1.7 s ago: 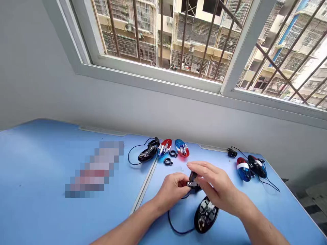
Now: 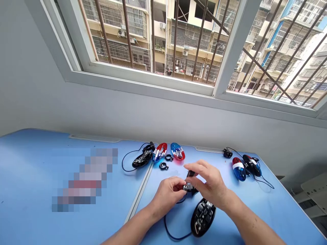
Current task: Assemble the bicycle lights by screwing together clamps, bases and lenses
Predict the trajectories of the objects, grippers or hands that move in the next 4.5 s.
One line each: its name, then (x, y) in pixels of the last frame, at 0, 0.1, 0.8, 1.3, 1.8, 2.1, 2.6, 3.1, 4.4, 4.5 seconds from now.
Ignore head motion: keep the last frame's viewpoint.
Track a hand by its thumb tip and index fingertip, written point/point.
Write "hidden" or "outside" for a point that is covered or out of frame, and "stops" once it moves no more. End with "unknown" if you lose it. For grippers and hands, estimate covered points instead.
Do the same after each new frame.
black-handled screwdriver: (190, 175) (189, 175) (190, 175) (188, 176) (187, 179) (186, 179) (187, 181) (186, 181) (185, 178) (186, 178)
right hand: (189, 177)/(184, 169) (192, 177)/(183, 167) (193, 176)/(186, 165) (186, 180)/(185, 174) (190, 181)/(182, 174) (185, 181)/(180, 175) (186, 185)/(185, 182) (191, 184)/(180, 177) (188, 184)/(178, 166) (188, 183)/(178, 166)

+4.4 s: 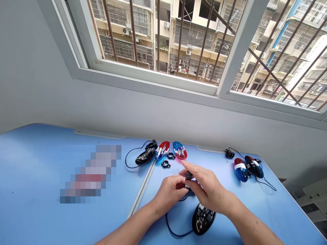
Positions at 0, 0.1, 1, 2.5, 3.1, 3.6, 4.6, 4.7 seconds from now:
black-handled screwdriver: (189, 176) (189, 176) (194, 174) (238, 200) (234, 204) stops
open black light base with wired switch: (204, 217) (204, 217) (204, 217) (204, 217) (204, 217) (205, 211) (208, 199) (207, 198)
left hand: (185, 190)/(183, 195) (185, 191)/(185, 195) (184, 191)/(186, 192) (190, 182)/(191, 181) (190, 179)/(191, 183) (189, 177)/(189, 183) (189, 178)/(187, 179) (187, 178)/(186, 179)
right hand: (190, 182)/(182, 163) (191, 181)/(181, 164) (188, 175)/(191, 176) (239, 204)/(242, 205) (225, 201)/(221, 187) (210, 224)/(201, 206) (204, 214)/(202, 188) (204, 214)/(202, 186)

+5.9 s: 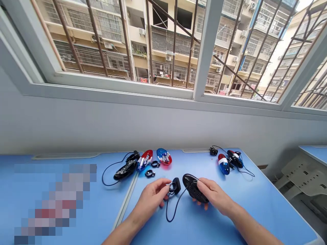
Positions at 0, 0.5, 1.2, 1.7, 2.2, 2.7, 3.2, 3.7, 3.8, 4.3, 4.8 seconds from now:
open black light base with wired switch: (196, 189) (194, 194) (192, 191) (195, 169) (196, 171) (196, 154) (188, 157) (185, 159) (185, 159) (185, 162) (181, 159)
left hand: (171, 185)/(172, 183) (172, 187)/(174, 184) (171, 191)/(173, 187) (181, 188)/(178, 186) (174, 183)/(171, 181) (180, 132)/(180, 131) (181, 145)/(181, 142) (180, 153)/(180, 150) stops
right hand: (195, 181)/(192, 192) (193, 183)/(192, 197) (195, 198)/(192, 194) (195, 175)/(193, 168) (200, 177)/(197, 171) (197, 159)/(198, 156) (189, 164)/(191, 159) (185, 166)/(188, 161) (185, 166)/(189, 163) (188, 171)/(188, 166) (183, 167)/(184, 163)

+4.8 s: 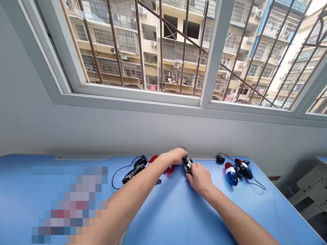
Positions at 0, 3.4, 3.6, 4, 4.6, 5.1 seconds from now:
red-white-blue bicycle light with black base and wired switch: (231, 174) (219, 182) (209, 191) (197, 209) (194, 197) (199, 207)
right hand: (189, 175)/(191, 170) (221, 189)/(218, 175) (216, 203)/(208, 183) (211, 218)/(198, 205) (219, 203)/(213, 192) (215, 186)/(211, 180)

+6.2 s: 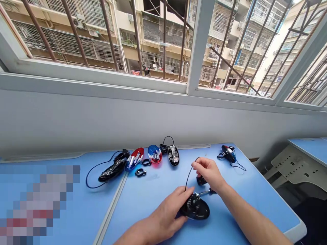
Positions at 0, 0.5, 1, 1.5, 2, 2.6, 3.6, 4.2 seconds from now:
red-white-blue bicycle light with black base and wired switch: (194, 208) (192, 208) (188, 200) (191, 207) (192, 208) (192, 208) (191, 214) (193, 215)
left hand: (184, 216)/(199, 194) (177, 217)/(195, 197) (180, 207)/(188, 195) (179, 219)/(194, 196) (182, 221)/(197, 201) (182, 220)/(197, 198) (185, 199)/(192, 198) (183, 182)/(190, 178)
right hand: (192, 163)/(195, 170) (198, 179)/(196, 169) (200, 182)/(193, 167) (201, 178)/(193, 165) (198, 174)/(192, 167) (198, 171)/(196, 170) (193, 169)/(194, 172) (185, 173)/(189, 178)

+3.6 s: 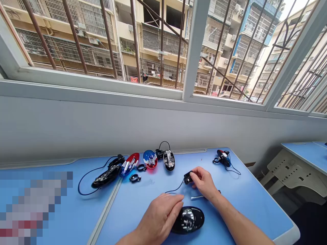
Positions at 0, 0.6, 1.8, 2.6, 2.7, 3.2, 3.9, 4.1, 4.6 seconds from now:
black-handled screwdriver: (208, 195) (208, 195) (207, 196) (213, 180) (214, 178) (191, 160) (183, 168) (182, 170) (181, 171)
left hand: (179, 203)/(186, 202) (178, 186)/(185, 182) (176, 188)/(180, 188) (176, 189)/(180, 189) (176, 189)/(180, 189) (176, 190)/(180, 190) (175, 188)/(181, 185) (176, 190)/(181, 188) (176, 191)/(181, 186)
right hand: (189, 174)/(190, 177) (180, 177)/(184, 182) (212, 187)/(217, 193) (207, 167)/(209, 169) (209, 168)/(212, 170) (195, 156)/(196, 145) (188, 173)/(187, 160) (187, 174)/(185, 161) (185, 175)/(183, 163)

